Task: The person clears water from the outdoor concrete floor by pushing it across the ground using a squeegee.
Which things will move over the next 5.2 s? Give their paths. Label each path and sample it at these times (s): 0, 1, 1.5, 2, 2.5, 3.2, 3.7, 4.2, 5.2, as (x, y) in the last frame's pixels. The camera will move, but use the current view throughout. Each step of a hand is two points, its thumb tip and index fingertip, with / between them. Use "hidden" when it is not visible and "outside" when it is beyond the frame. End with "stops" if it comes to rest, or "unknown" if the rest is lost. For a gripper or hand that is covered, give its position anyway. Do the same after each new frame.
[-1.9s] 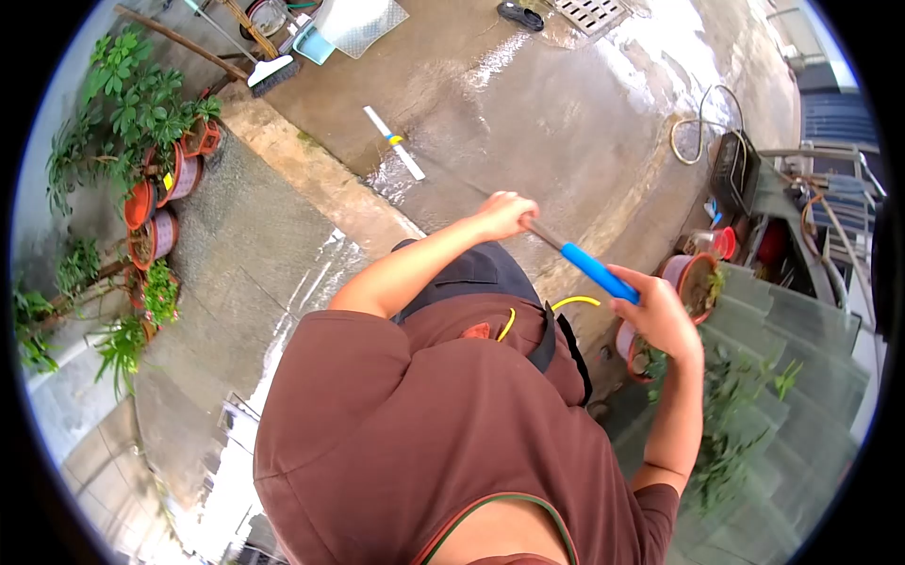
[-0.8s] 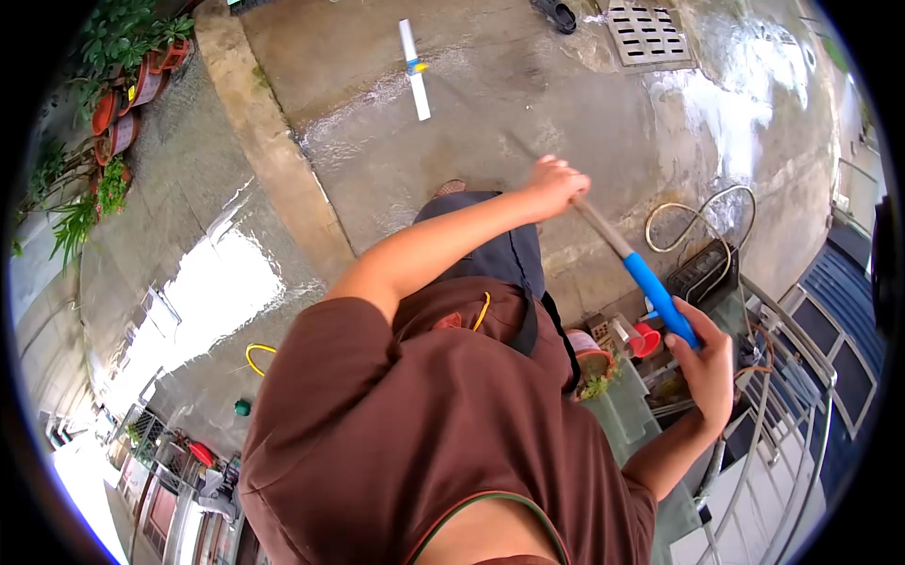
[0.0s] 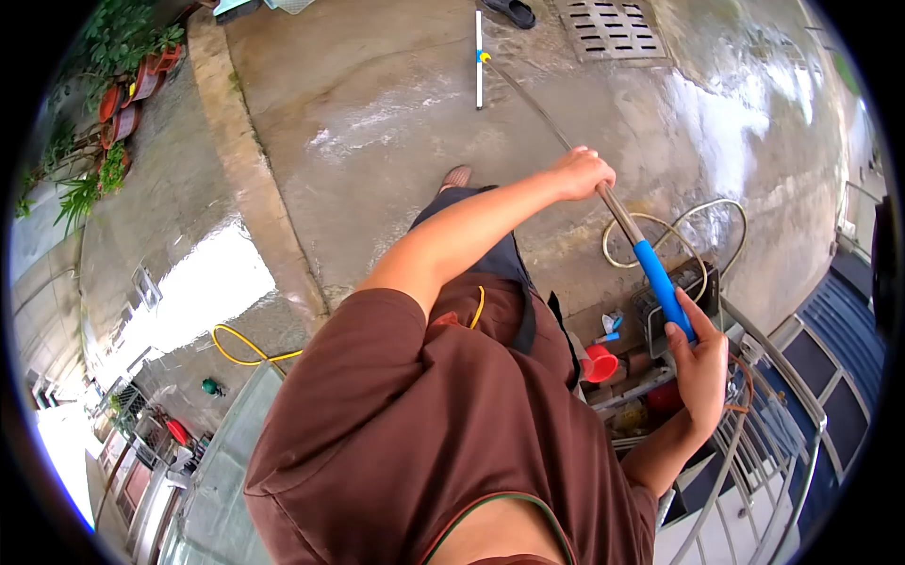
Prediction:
squeegee with blue grip: (560, 138) (643, 89) (663, 72) (734, 97) (766, 56) (707, 30) (700, 48) (694, 63) hidden
left hand: (594, 187)/(604, 186) (677, 142)/(684, 138) (684, 121)/(689, 114) (754, 151)/(751, 145) (786, 99)/(786, 93) outside unknown
right hand: (674, 325)/(682, 294) (799, 205)/(792, 187) (804, 168)/(797, 152) (839, 186)/(834, 176) unknown

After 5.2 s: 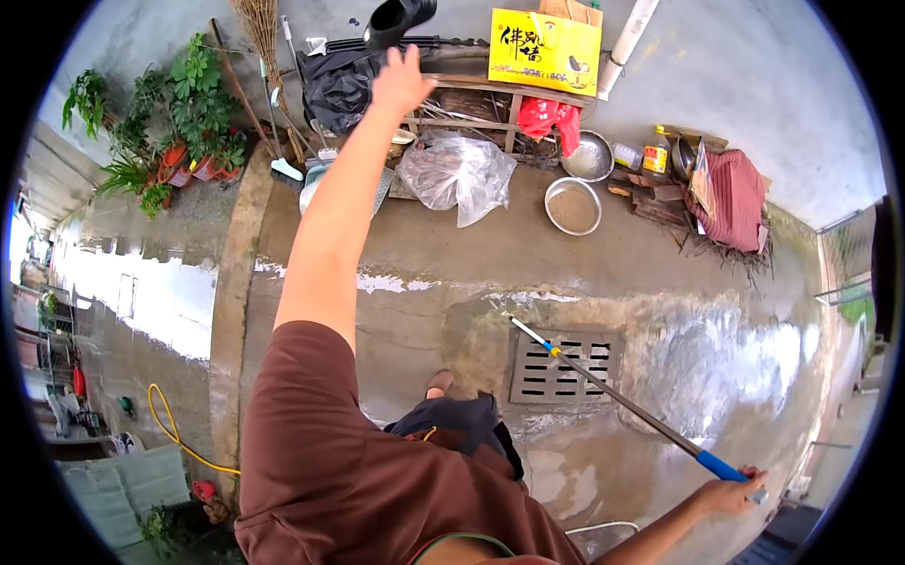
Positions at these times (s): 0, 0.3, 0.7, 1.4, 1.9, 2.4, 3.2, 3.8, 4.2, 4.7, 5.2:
squeegee with blue grip: (632, 407) (598, 391) (518, 384) (467, 338) (460, 337) (439, 317) (432, 361) (339, 501) (322, 464) (357, 428) (276, 468)
black clog shoe: (400, 17) (409, 25) (425, 90) (400, 226) (397, 195) stops
left hand: (431, 82)/(410, 45) (477, 275)/(483, 253) (528, 383)/(537, 350) (487, 300)/(478, 291) (471, 295)/(461, 293) (430, 280)/(428, 276) (484, 384)/(483, 377) (345, 497)/(340, 492) (340, 454)/(334, 446) (418, 436)/(418, 427) (292, 457)/(288, 454)
right hand: (767, 473)/(756, 472) (728, 443)/(711, 447) (662, 561)/(639, 537) (476, 484)/(488, 468) (498, 531)/(521, 497) (507, 446)/(518, 429) (641, 498)/(645, 479) (359, 509)/(357, 497) (351, 482)/(355, 469) outside/(426, 552) (288, 490)/(289, 480)

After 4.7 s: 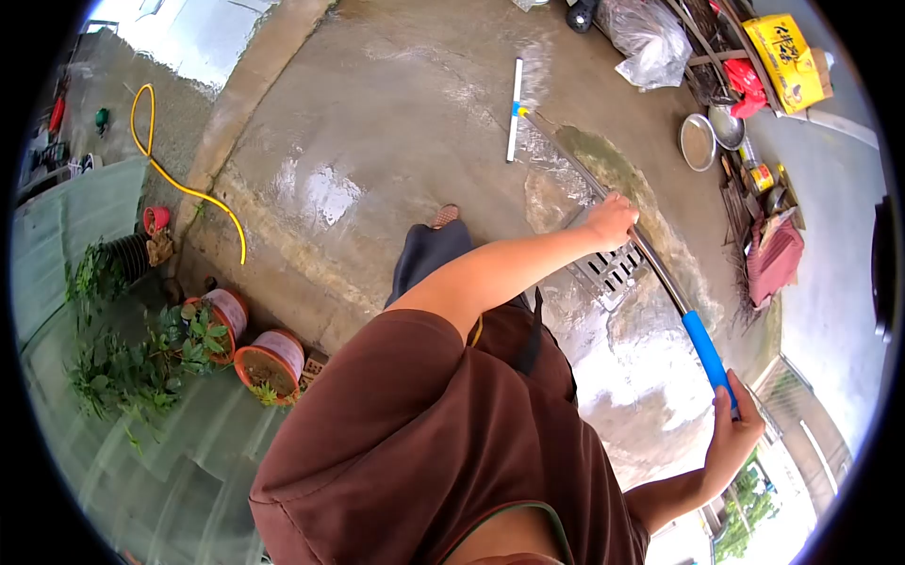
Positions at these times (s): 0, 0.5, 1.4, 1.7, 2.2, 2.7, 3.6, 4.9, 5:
squeegee with blue grip: (601, 191) (381, 191) (535, 155) (595, 251) (422, 209) (624, 329) (396, 51) (418, 38) (446, 45)
left hand: (624, 235)/(631, 226) (372, 185)/(369, 179) (566, 208)/(570, 192) (582, 252)/(584, 241) (405, 185)/(396, 184) (608, 300)/(611, 295) (390, 79)/(394, 73) (409, 69)/(412, 63) (432, 72)/(438, 67)
right hand: (722, 391)/(732, 374) (496, 239)/(499, 220) (642, 379)/(651, 362) (649, 439)/(661, 420) (510, 307)/(515, 287) (644, 463)/(655, 453) (517, 29)/(520, 23) (526, 59)/(531, 55) (560, 84)/(564, 81)

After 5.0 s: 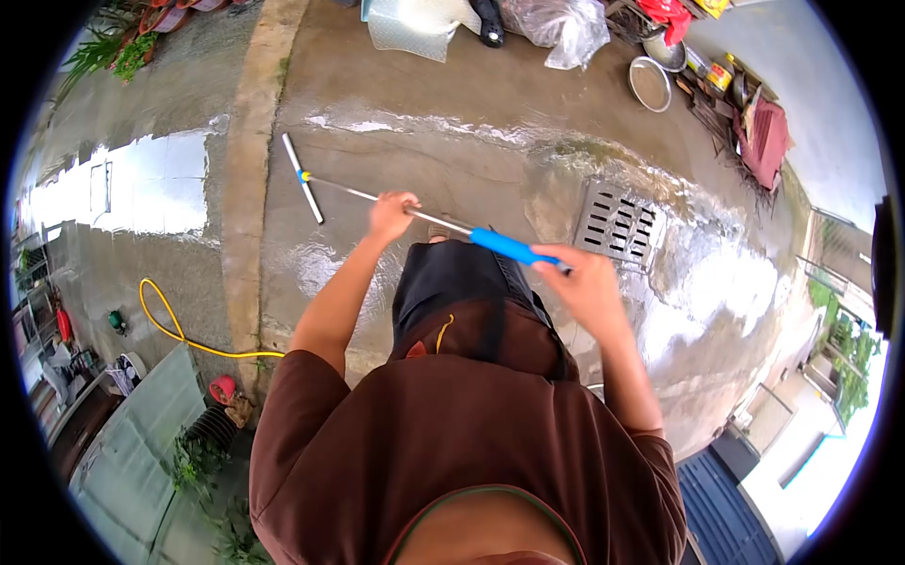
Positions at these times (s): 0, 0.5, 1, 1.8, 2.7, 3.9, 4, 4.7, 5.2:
squeegee with blue grip: (421, 216) (636, 301) (552, 325) (371, 415) (319, 473) (261, 443) (267, 458) (297, 461) (345, 466)
yellow garden hose: (187, 340) (187, 340) (187, 340) (187, 340) (187, 340) (241, 439) (241, 444) (240, 439) (232, 410)
left hand: (414, 215)/(415, 207) (628, 299)/(635, 295) (580, 330)/(581, 327) (386, 374)/(379, 369) (336, 441)/(333, 435) (276, 406)/(272, 400) (279, 424)/(277, 419) (317, 430)/(313, 422) (360, 434)/(357, 427)
right hand: (540, 267)/(541, 253) (682, 431)/(692, 420) (675, 446)/(678, 433) (441, 477)/(432, 466) (295, 523)/(293, 512) (259, 500)/(249, 495) (271, 513)/(262, 507) (322, 534)/(314, 526) (389, 522)/(384, 515)

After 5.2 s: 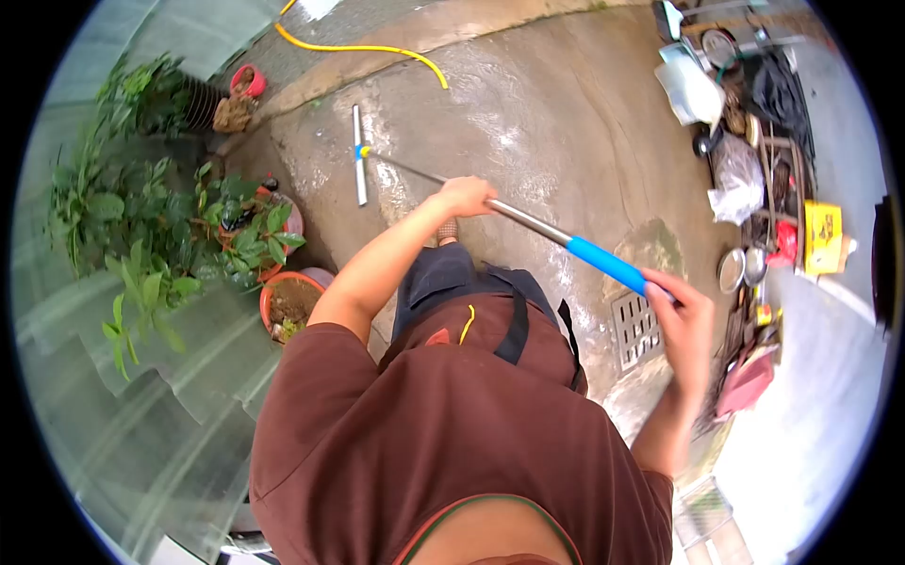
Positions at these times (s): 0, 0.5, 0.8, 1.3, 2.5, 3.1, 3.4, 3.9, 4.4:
squeegee with blue grip: (499, 208) (630, 307) (654, 352) (578, 285) (488, 110) (490, 7) (521, 24) outside outside
yellow garden hose: (346, 48) (346, 48) (346, 48) (346, 48) (328, 11) outside outside outside outside
left hand: (489, 213)/(490, 205) (611, 306)/(610, 297) (632, 345)/(637, 343) (543, 271)/(546, 257) (476, 129)/(480, 128) (478, 28)/(483, 28) (504, 47)/(507, 50) outside outside
right hand: (649, 288)/(647, 273) (687, 429)/(689, 420) (682, 474)/(686, 466) (649, 391)/(652, 381) (607, 200)/(603, 194) (603, 99)/(608, 87) (644, 91)/(636, 89) outside outside

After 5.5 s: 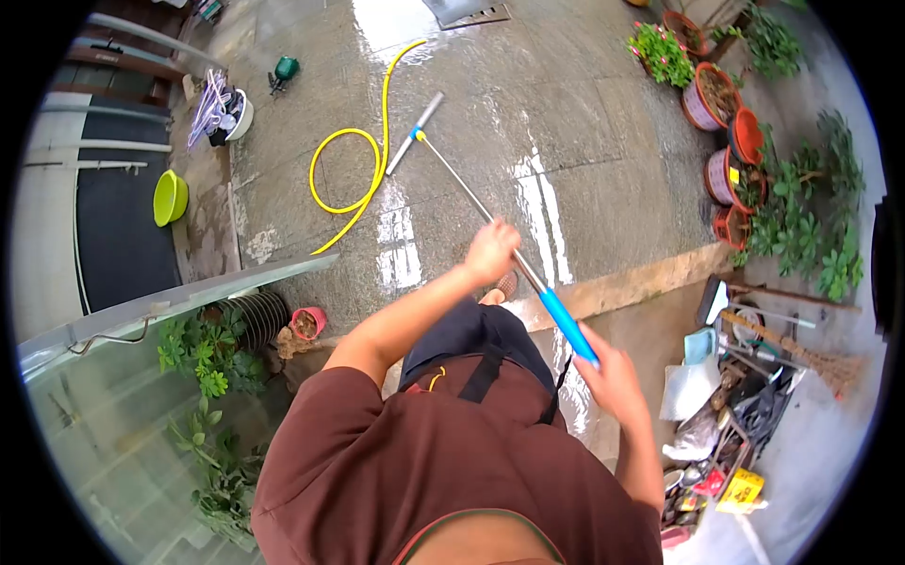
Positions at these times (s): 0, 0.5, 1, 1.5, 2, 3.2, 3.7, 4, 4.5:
squeegee with blue grip: (488, 218) (424, 125) (335, 52) (379, 13) outside outside outside outside outside
yellow garden hose: (376, 177) (336, 124) (286, 85) (324, 142) stops
left hand: (510, 258)/(511, 249) (466, 166)/(463, 154) (367, 82)/(368, 78) (419, 42)/(423, 35) outside outside outside stops
right hand: (578, 359)/(583, 324) (542, 205)/(542, 176) (385, 59)/(391, 48) outside outside outside outside outside outside

